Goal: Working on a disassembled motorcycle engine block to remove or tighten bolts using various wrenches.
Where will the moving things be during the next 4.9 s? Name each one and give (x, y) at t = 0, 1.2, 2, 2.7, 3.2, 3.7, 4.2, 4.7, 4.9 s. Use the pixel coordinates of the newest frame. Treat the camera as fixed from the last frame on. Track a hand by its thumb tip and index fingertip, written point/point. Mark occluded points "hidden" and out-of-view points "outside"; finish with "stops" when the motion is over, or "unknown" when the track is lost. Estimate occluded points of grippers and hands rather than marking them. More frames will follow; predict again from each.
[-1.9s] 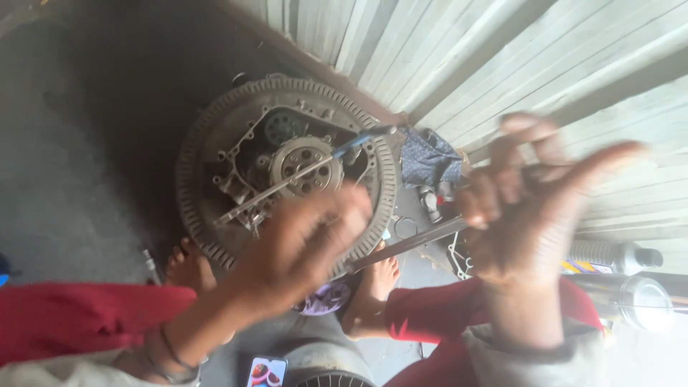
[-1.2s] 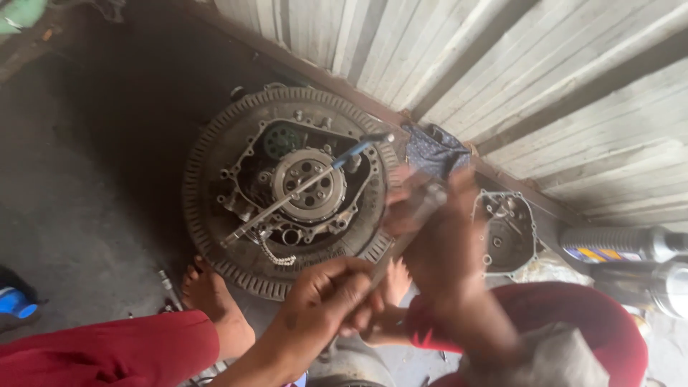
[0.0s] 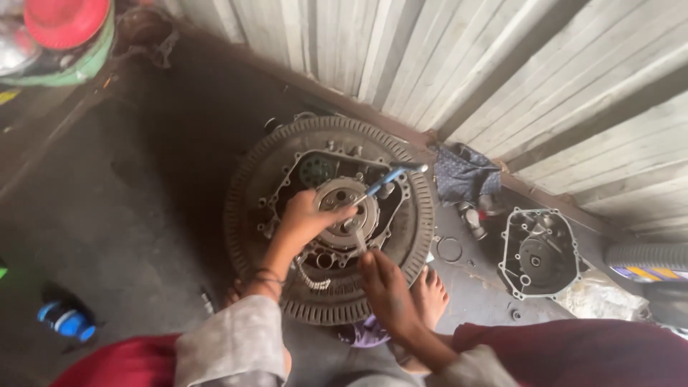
long silver ring wrench: (378, 279) (397, 276) (407, 244) (371, 297) (426, 265) (371, 296) (422, 271) (421, 237) (414, 234)
left hand: (352, 219)/(323, 196) (323, 186)/(316, 210) (320, 184)/(318, 195) (324, 179)/(321, 187) (321, 178)/(318, 189) (324, 178)/(322, 188) (326, 176)/(318, 186) (328, 180)/(318, 193) (323, 174)/(313, 187)
right hand: (370, 254)/(362, 269) (384, 262)/(377, 259) (377, 243)/(376, 248) (372, 275)/(375, 273) (386, 251)/(396, 269) (347, 283)/(350, 289) (378, 251)/(386, 278) (364, 240)/(389, 251) (372, 238)/(389, 246)

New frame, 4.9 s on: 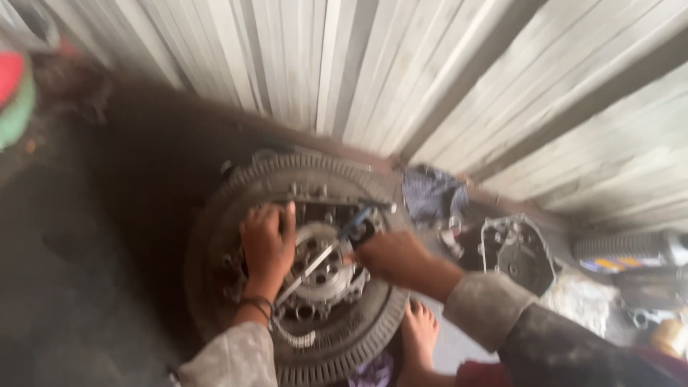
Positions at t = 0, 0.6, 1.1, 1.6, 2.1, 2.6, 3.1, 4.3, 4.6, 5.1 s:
long silver ring wrench: (396, 247) (384, 294) (399, 267) (394, 282) (399, 233) (393, 231) (356, 315) (332, 330) (394, 287) (396, 240)
left hand: (292, 205)/(285, 219) (293, 203)/(285, 213) (299, 199)/(286, 216) (297, 196)/(287, 210) (298, 201)/(287, 218) (298, 198)/(289, 217) (302, 193)/(291, 212) (304, 198)/(290, 218) (302, 197)/(290, 217) (297, 200)/(288, 219)
right hand: (354, 260)/(373, 264) (354, 269)/(361, 298) (339, 282)/(365, 288) (350, 248)/(373, 285) (352, 256)/(376, 259) (351, 256)/(374, 250) (340, 276)/(344, 289) (338, 277)/(331, 304) (347, 260)/(362, 295) (337, 256)/(380, 265)

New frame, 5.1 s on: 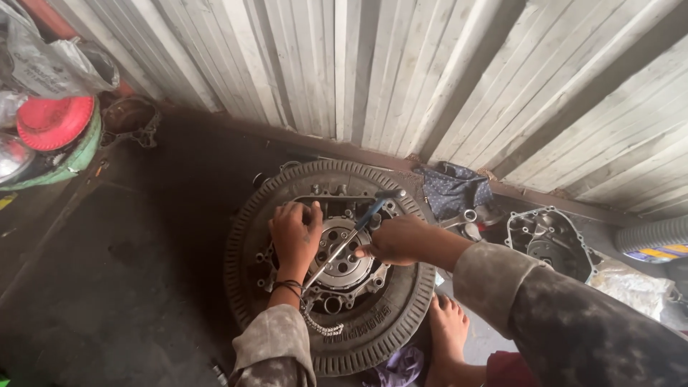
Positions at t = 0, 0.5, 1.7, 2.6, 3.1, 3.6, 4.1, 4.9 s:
long silver ring wrench: (412, 236) (364, 320) (365, 311) (408, 220) (402, 217) (402, 221) (402, 219) (358, 332)
right hand: (357, 254)/(399, 260) (369, 270)/(356, 299) (362, 282)/(352, 296) (375, 245)/(381, 245) (379, 245)/(380, 241) (373, 247)/(373, 233) (377, 248)/(364, 231) (339, 320)/(340, 318)

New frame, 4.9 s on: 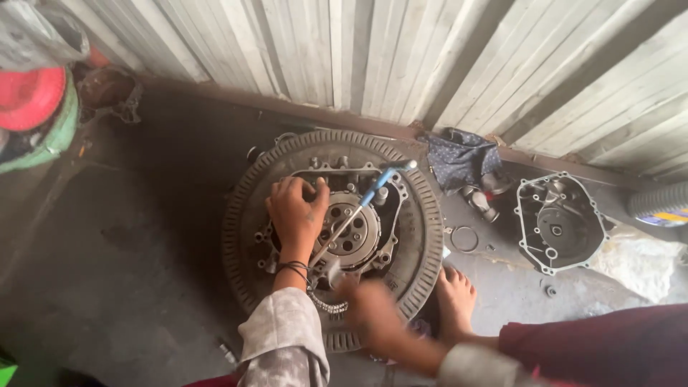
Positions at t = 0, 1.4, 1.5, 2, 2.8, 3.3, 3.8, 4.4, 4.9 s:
long silver ring wrench: (363, 314) (413, 270) (375, 287) (437, 244) (362, 280) (413, 228) (318, 275) (413, 221) (399, 197)
left hand: (323, 185)/(312, 200) (320, 183)/(310, 200) (323, 181)/(312, 198) (321, 177)/(311, 194) (320, 173)/(307, 188) (312, 173)/(303, 190) (312, 175)/(302, 190) (308, 176)/(300, 191) (309, 181)/(301, 195)
right hand: (344, 302)/(344, 299) (389, 257)/(388, 262) (365, 271)/(357, 272) (390, 231)/(403, 254) (357, 254)/(355, 258) (368, 220)/(393, 238) (371, 240)/(375, 258) (378, 224)/(385, 226) (367, 224)/(372, 222)

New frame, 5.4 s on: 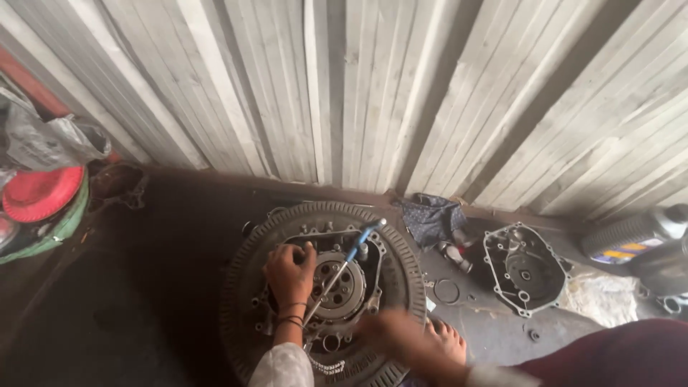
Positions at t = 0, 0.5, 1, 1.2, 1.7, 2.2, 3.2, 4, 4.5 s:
long silver ring wrench: (389, 339) (399, 269) (410, 295) (383, 346) (405, 271) (391, 259) (409, 326) (392, 251) (398, 329)
right hand: (355, 342)/(347, 329) (369, 279)/(371, 280) (375, 305)/(372, 302) (358, 361)/(355, 354) (373, 278)/(381, 278) (368, 278)/(368, 278) (378, 313)/(378, 309) (369, 273)/(377, 270) (379, 312)/(374, 307)

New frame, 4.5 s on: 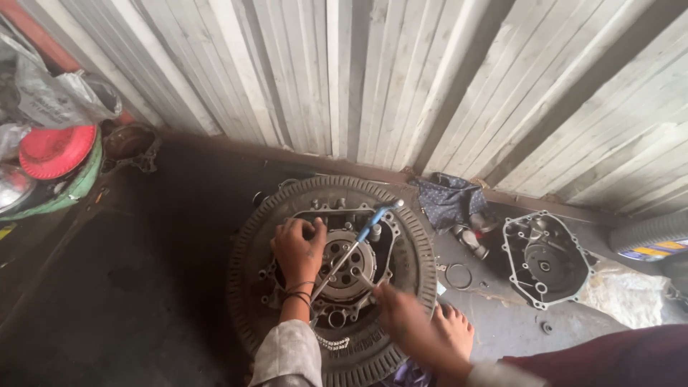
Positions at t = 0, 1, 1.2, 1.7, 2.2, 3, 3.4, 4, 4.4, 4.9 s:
long silver ring wrench: (400, 310) (414, 245) (410, 240) (385, 320) (427, 271) (409, 238) (416, 309) (426, 280) (411, 255) (423, 277)
right hand: (382, 292)/(377, 286) (390, 253)/(384, 256) (389, 254)/(388, 254) (371, 299)/(373, 312) (385, 262)/(402, 282) (381, 261)/(395, 254) (391, 304)/(380, 293) (381, 269)/(401, 293) (375, 271)/(391, 272) (398, 276)/(413, 283)

